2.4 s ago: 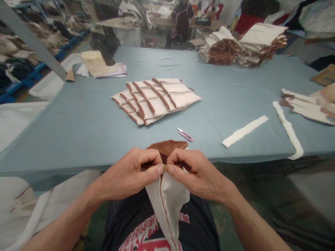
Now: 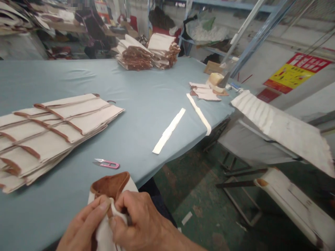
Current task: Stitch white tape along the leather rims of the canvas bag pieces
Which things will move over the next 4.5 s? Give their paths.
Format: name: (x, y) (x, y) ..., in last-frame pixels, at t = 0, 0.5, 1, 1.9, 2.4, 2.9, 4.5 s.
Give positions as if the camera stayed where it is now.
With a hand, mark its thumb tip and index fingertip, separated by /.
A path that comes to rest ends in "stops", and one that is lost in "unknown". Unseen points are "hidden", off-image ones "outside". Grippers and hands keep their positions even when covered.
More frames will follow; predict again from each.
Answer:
canvas bag piece with brown leather rim: (113, 213) (125, 210) (131, 202) stops
white tape strip: (169, 130) (169, 130) (171, 129) (172, 128) (172, 128) (172, 124) (195, 93)
right hand: (111, 223)/(120, 216) (157, 154)/(160, 148) (162, 146)/(161, 152) (160, 149)/(163, 152) (163, 142)/(166, 145) (165, 138)/(167, 142) (201, 77)/(200, 81)

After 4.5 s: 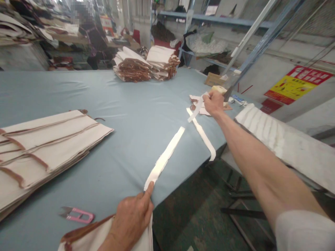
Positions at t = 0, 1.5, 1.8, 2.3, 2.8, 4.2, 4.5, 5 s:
canvas bag piece with brown leather rim: (107, 237) hidden hidden hidden hidden outside outside outside

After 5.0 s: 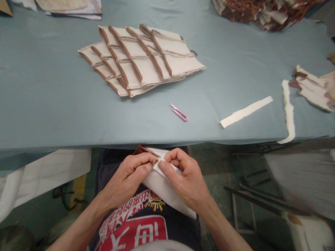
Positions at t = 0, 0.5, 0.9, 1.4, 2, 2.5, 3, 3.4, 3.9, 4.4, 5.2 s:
canvas bag piece with brown leather rim: (163, 183) (167, 183) (166, 181) (165, 184) (164, 188) (162, 203) (147, 226) (145, 217) (155, 205) (162, 200) (158, 200)
white tape strip: (162, 167) (167, 166) (167, 165) (165, 177) (166, 182) (164, 186) (151, 204) (143, 196) (156, 188) (163, 185) (162, 182)
left hand: (153, 165)/(163, 174) (161, 165)/(164, 173) (157, 163)/(163, 172) (151, 167)/(158, 176) (155, 167)/(156, 178) (148, 174)/(157, 186) (132, 183)/(139, 200) (126, 179)/(121, 194) (135, 174)/(146, 175) (141, 169)/(149, 170) (144, 172)/(154, 170)
right hand: (159, 162)/(163, 167) (161, 161)/(166, 164) (161, 161)/(165, 164) (157, 161)/(161, 165) (160, 164)/(164, 166) (163, 173)/(163, 149) (139, 187)/(124, 150) (129, 177)/(157, 179) (153, 169)/(162, 172) (156, 168)/(164, 172) (153, 162)/(157, 170)

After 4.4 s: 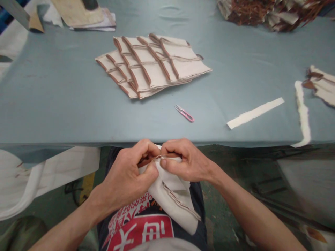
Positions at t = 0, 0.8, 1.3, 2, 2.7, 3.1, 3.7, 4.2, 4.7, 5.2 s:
canvas bag piece with brown leather rim: (170, 192) (167, 192) (162, 192) (159, 190) (157, 191) (156, 191) (157, 192) (161, 186) (163, 189) (158, 192)
white tape strip: (171, 178) (170, 175) (164, 184) (160, 183) (158, 185) (159, 183) (157, 187) (162, 181) (167, 184) (163, 191)
left hand: (151, 162)/(158, 164) (153, 165)/(163, 164) (145, 159)/(149, 171) (151, 160)/(143, 181) (155, 169)/(146, 185) (148, 176)/(142, 191) (148, 168)/(144, 181) (154, 169)/(145, 181) (161, 173)/(137, 178) (149, 173)/(134, 189)
right hand: (164, 162)/(171, 166) (162, 157)/(165, 165) (162, 166)/(168, 172) (155, 165)/(162, 174) (164, 173)/(169, 176) (156, 170)/(151, 174) (139, 175)/(160, 175) (149, 164)/(166, 173) (162, 168)/(170, 179) (158, 176)/(170, 182)

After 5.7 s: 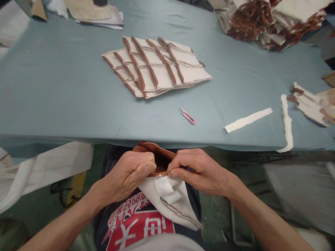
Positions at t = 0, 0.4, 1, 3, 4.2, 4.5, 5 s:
canvas bag piece with brown leather rim: (163, 190) (166, 189) (163, 188) outside stops
canvas bag piece with brown leather rim: (114, 64) (114, 64) (114, 64) (114, 64) (95, 115) (89, 132) (139, 150)
left hand: (155, 161)/(142, 180) (164, 170)/(150, 185) (160, 165)/(148, 188) outside/(6, 104) unknown
right hand: (168, 171)/(169, 178) (169, 169)/(170, 174) (167, 172)/(168, 176) (144, 123)/(151, 134) (149, 128)/(151, 129) (137, 136)/(136, 120) (186, 159)/(171, 157)

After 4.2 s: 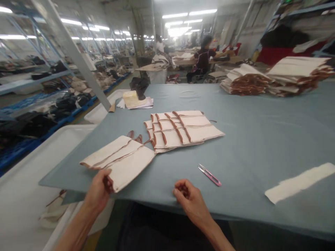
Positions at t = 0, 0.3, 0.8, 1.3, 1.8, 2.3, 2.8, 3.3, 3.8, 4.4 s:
canvas bag piece with brown leather rim: (130, 177) (122, 197) (151, 244) outside (190, 243) (170, 240) (180, 243) (176, 236) (158, 240) (156, 236)
right hand: (172, 191)/(174, 190) (161, 202)/(160, 188) outside unknown

